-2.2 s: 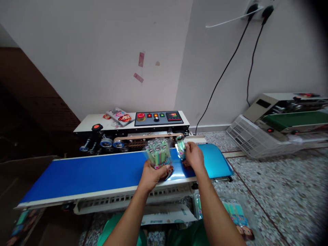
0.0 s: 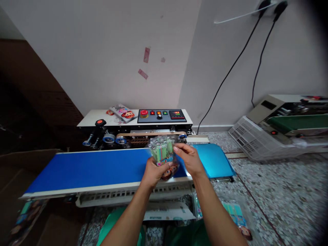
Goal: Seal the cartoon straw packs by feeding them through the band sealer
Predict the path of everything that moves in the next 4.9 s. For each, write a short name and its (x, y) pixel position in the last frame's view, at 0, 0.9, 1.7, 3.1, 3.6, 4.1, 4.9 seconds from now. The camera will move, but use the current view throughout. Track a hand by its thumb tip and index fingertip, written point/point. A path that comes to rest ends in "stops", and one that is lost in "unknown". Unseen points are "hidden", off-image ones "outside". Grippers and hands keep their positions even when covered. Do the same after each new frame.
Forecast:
small bunch of cartoon straw packs: (164, 156) (163, 156) (163, 158) (160, 154) (160, 153) (156, 155) (160, 158)
cartoon straw pack: hidden (198, 146) (177, 153) (48, 166) hidden hidden hidden
cartoon straw pack: hidden hidden hidden (186, 146) (191, 152) (161, 155) (87, 161)
cartoon straw pack: hidden hidden hidden hidden hidden (178, 146) (179, 154)
left hand: (174, 163)/(171, 157) (172, 162)/(168, 156) (171, 162)/(166, 153) (168, 158)/(165, 154) (168, 159)/(164, 157) (167, 159)/(164, 151) (168, 160)/(163, 154)
right hand: (175, 149)/(172, 146) (209, 139)/(204, 141) (183, 141)/(181, 139) (195, 143)/(193, 141) (193, 142)/(193, 143) (189, 141)/(185, 144) (182, 140)/(182, 139)

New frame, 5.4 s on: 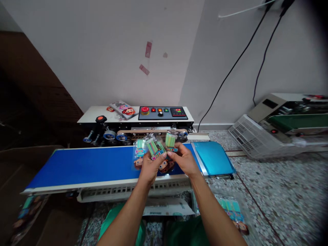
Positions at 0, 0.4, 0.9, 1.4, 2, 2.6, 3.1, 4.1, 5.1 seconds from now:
cartoon straw pack: (171, 145) (192, 143) (186, 149) (152, 152) (97, 157) hidden hidden hidden hidden
cartoon straw pack: hidden hidden hidden (169, 155) (200, 149) (164, 152) (130, 155) hidden hidden
cartoon straw pack: hidden hidden hidden hidden hidden (170, 155) (200, 144) (138, 155) (138, 155)
cartoon straw pack: hidden hidden hidden hidden hidden hidden (159, 152) (195, 145) (177, 178)
left hand: (166, 154)/(164, 147) (165, 153)/(160, 146) (167, 154)/(163, 149) (166, 152)/(164, 150) (164, 151)/(164, 149) (166, 152)/(163, 147) (171, 154)/(170, 149) (177, 161)/(176, 153) (203, 186)/(201, 174)
right hand: (170, 152)/(168, 147) (198, 141)/(196, 139) (191, 142)/(190, 143) (172, 153)/(174, 153) (205, 140)/(205, 143) (174, 149)/(170, 149) (206, 140)/(203, 142) (200, 141)/(196, 141) (245, 174)/(237, 170)

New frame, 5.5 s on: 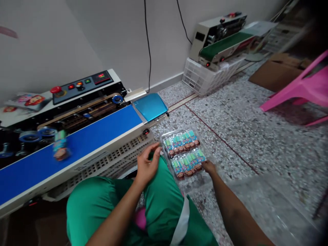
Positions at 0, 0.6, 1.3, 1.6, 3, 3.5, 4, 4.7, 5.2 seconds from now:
large bunch of cartoon straw packs: (178, 143) (178, 143) (178, 143) (178, 143) hidden (173, 146) (173, 146) (172, 146) (176, 150)
left hand: (160, 152)/(160, 145) (164, 149)/(164, 143) (165, 149)/(167, 142) stops
right hand: (200, 159)/(202, 158) (189, 144)/(190, 144) (189, 138)/(193, 138) (187, 139)/(193, 139) unknown

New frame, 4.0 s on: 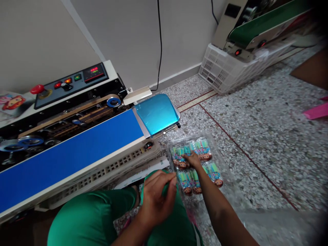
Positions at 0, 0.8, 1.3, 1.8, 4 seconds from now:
large bunch of cartoon straw packs: (181, 156) (181, 156) (185, 163) (187, 164) hidden
left hand: (175, 183)/(179, 178) (176, 185)/(180, 179) (174, 185)/(178, 179) (176, 184)/(178, 178) outside
right hand: (183, 155)/(186, 153) (178, 156)/(183, 154) (188, 162)/(190, 159) (192, 161)/(192, 159) outside

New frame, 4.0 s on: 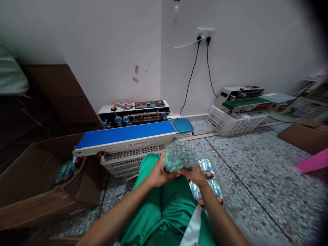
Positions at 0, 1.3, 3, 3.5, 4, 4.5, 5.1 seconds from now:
large bunch of cartoon straw packs: (179, 159) (157, 119) (150, 120) stops
cartoon straw pack: hidden hidden (166, 116) (173, 121) (157, 120) (137, 120) (137, 120)
left hand: (180, 176)/(173, 151) (160, 124)/(157, 121) (154, 126)/(152, 123) (152, 126)/(151, 124) (152, 126)/(151, 125) (154, 126)/(153, 124) (154, 124)/(151, 122)
right hand: (179, 169)/(178, 166) (167, 114)/(168, 114) (169, 114)/(167, 115) (174, 115)/(174, 118) (162, 110)/(159, 111) (163, 111)/(158, 112) (170, 109)/(168, 110)

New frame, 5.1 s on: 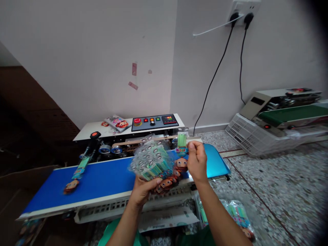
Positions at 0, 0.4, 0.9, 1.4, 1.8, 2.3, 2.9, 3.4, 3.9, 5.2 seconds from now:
cartoon straw pack: (181, 150) (195, 154) (178, 153) (135, 163) (135, 163) (135, 163) hidden hidden hidden hidden
cartoon straw pack: hidden hidden hidden (177, 153) (190, 155) (171, 153) (171, 153) (171, 153) hidden hidden
cartoon straw pack: hidden hidden hidden hidden hidden hidden (169, 144) (189, 152) hidden (52, 180)
right hand: (192, 145)/(188, 145) (200, 146)/(198, 147) (182, 146)/(181, 144) (182, 148)/(179, 148) (193, 142)/(191, 144) (174, 143)/(170, 143) (171, 146)/(164, 146) (192, 146)/(192, 152) (169, 155)/(168, 151) (189, 146)/(189, 148)

